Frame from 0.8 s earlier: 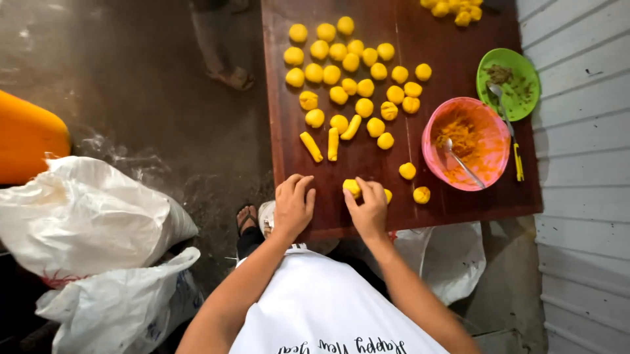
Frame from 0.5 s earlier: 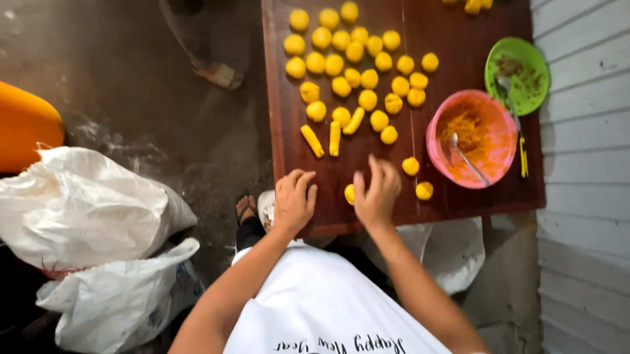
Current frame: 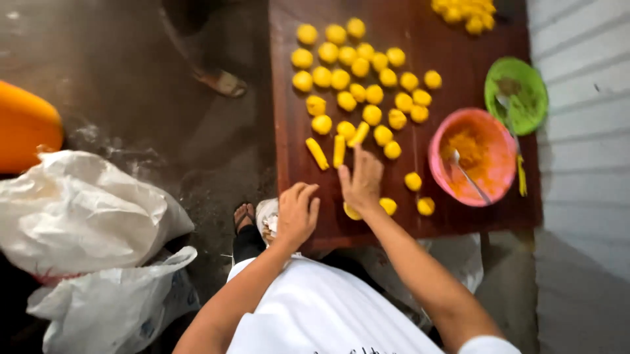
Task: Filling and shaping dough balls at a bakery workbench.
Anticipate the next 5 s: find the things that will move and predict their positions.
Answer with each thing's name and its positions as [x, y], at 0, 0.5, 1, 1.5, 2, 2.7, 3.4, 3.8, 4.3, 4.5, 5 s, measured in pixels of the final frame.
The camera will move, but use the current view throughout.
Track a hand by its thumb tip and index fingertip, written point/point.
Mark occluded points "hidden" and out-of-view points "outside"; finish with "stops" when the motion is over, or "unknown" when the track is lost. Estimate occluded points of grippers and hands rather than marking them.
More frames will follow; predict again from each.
yellow dough piece: [351, 209] [354, 210] [351, 196] [366, 199] [364, 201] [358, 206] [360, 210] [359, 210] [361, 215] [347, 224] [346, 213]
left hand: [320, 197]/[319, 182] [319, 196]/[317, 180] [321, 202]/[326, 183] [349, 235]/[362, 216] [347, 241]/[361, 226] [355, 194]/[352, 186] [354, 211]/[353, 195] [354, 211]/[353, 200] [333, 182]/[329, 163] [328, 186]/[325, 168] [327, 187]/[322, 166]
right hand: [343, 164]/[357, 141] [337, 155]/[352, 131] [356, 177]/[363, 156] [369, 240]/[362, 215] [369, 247]/[361, 228] [360, 194]/[364, 185] [361, 207]/[366, 198] [361, 211]/[365, 199] [359, 183]/[375, 164] [331, 233]/[351, 208] [333, 211]/[354, 187]

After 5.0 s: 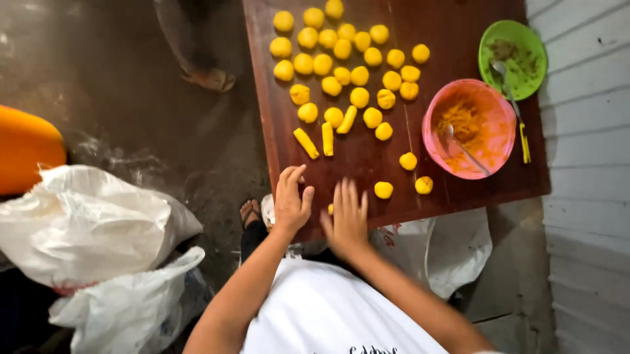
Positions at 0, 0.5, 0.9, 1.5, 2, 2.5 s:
yellow dough piece: [333, 209] [327, 204] [351, 142] [357, 136] stops
yellow dough ball: [372, 117] [372, 117] [372, 117] [372, 117] [362, 173] [352, 188]
right hand: [321, 207]/[340, 181] [319, 199]/[333, 172] [364, 153]/[381, 135] [383, 136]/[392, 131] [353, 181]/[360, 169] [343, 196]/[356, 180]

